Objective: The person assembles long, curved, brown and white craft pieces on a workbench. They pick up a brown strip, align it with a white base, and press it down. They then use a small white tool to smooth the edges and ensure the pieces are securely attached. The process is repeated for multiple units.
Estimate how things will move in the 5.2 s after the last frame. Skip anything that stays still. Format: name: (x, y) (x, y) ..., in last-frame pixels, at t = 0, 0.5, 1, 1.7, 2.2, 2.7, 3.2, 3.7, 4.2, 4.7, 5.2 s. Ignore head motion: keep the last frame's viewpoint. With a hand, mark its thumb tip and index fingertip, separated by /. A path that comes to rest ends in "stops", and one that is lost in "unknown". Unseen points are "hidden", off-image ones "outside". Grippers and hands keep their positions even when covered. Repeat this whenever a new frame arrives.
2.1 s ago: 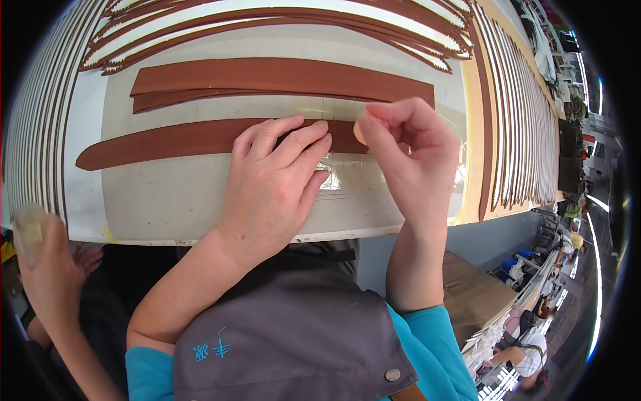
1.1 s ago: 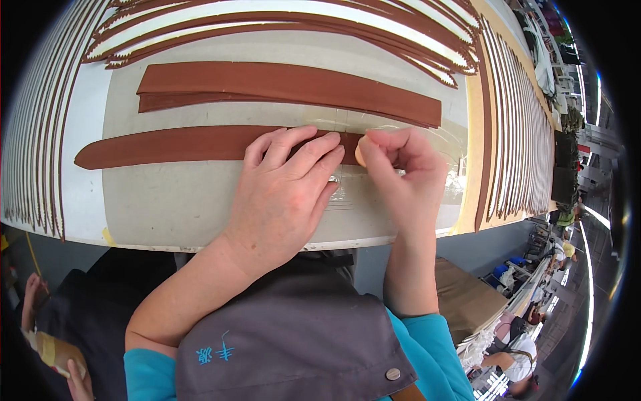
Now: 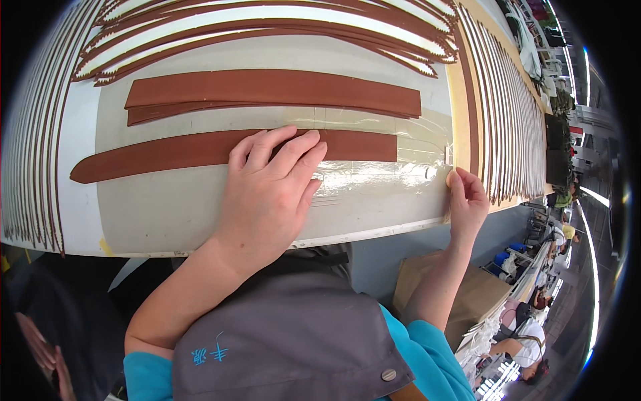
brown strap with white lining: (235, 146) (235, 146) (229, 137) hidden (228, 150) (265, 142) (286, 137) (315, 138) (318, 138) (309, 141) (303, 141)
right hand: (454, 175)/(458, 169) (377, 184)/(390, 141) (399, 159)/(404, 128) (411, 149)/(423, 55) (367, 173)/(355, 129) (397, 163)/(408, 136) (397, 174)/(411, 148) (415, 173)/(431, 154) stops

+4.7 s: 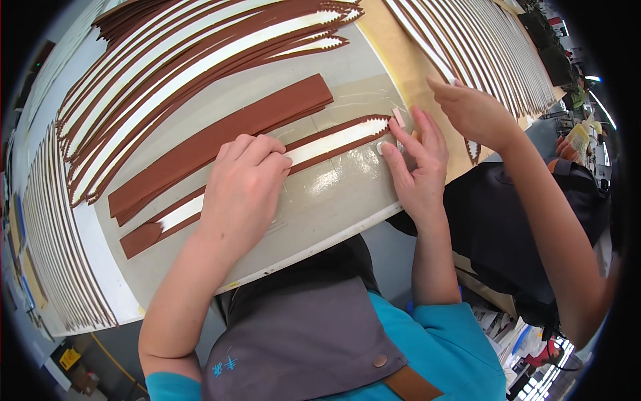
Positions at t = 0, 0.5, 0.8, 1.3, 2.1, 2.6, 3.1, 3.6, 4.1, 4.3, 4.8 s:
brown strap with white lining: (255, 174) (249, 178) (249, 178) (244, 178) (221, 190) (213, 196) stops
left hand: (277, 172)/(285, 161) (287, 181)/(311, 152) (291, 178)/(311, 151) (299, 171)/(317, 147) (301, 168)/(314, 144) (302, 172)/(300, 139) (301, 175)/(300, 142) (259, 192)/(255, 154) (260, 184)/(267, 169) (261, 185)/(270, 170) (249, 205)/(258, 173)
right hand: (381, 147)/(391, 123) (382, 148)/(391, 124) (368, 153)/(371, 117) (370, 130)/(366, 106) (333, 155)/(322, 139) (323, 172)/(316, 145) (326, 182)/(322, 144) (328, 179)/(321, 142) (329, 179)/(322, 142) (325, 181)/(317, 143) (326, 191)/(309, 148)

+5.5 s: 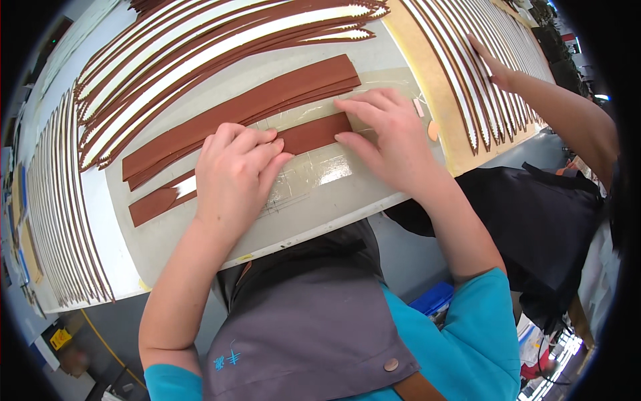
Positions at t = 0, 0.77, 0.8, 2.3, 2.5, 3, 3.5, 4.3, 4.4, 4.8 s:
small round orange chalk: (433, 130) (433, 130) (433, 130) (433, 130) (433, 130) (433, 130) (433, 130) (440, 128) (420, 114) (295, 124)
left hand: (280, 160)/(277, 137) (268, 170)/(284, 147) (268, 170)/(284, 147) (267, 190)/(278, 156) (268, 190)/(278, 156) (270, 188)/(276, 154) (268, 183)/(272, 152) (283, 186)/(284, 153) (283, 187)/(281, 156) (291, 187)/(281, 156)
right hand: (345, 139)/(341, 112) (344, 165)/(345, 132) (344, 165)/(346, 132) (343, 166)/(345, 131) (344, 166)/(344, 132) (337, 167)/(343, 125) (401, 125)/(400, 97) (437, 127)/(445, 126) (419, 114)/(424, 106) (288, 122)/(293, 115)

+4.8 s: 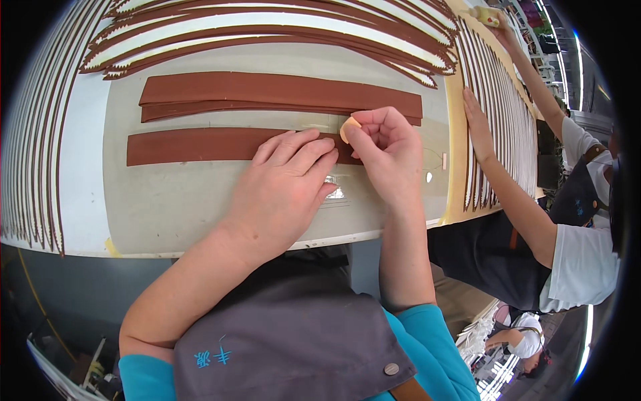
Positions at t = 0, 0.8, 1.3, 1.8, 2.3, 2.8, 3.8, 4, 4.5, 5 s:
small round orange chalk: (350, 129) (365, 131) (348, 160) (371, 162) (395, 181) (342, 163) (351, 133) (347, 135) (418, 160) (434, 185)
left hand: (328, 187)/(332, 155) (325, 192)/(333, 157) (320, 189)/(331, 154) (317, 186)/(328, 155) (312, 183)/(324, 153) (313, 184)/(326, 153) (317, 188)/(331, 157) (318, 189)/(333, 155) (315, 187)/(331, 158) (211, 173)/(207, 167)
right hand: (346, 125)/(351, 121) (362, 128)/(363, 116) (344, 161)/(347, 147) (366, 160)/(370, 147) (393, 173)/(395, 162) (338, 158)/(341, 149) (348, 130)/(348, 119) (343, 130)/(343, 119) (421, 155)/(422, 144) (438, 186)/(443, 175)

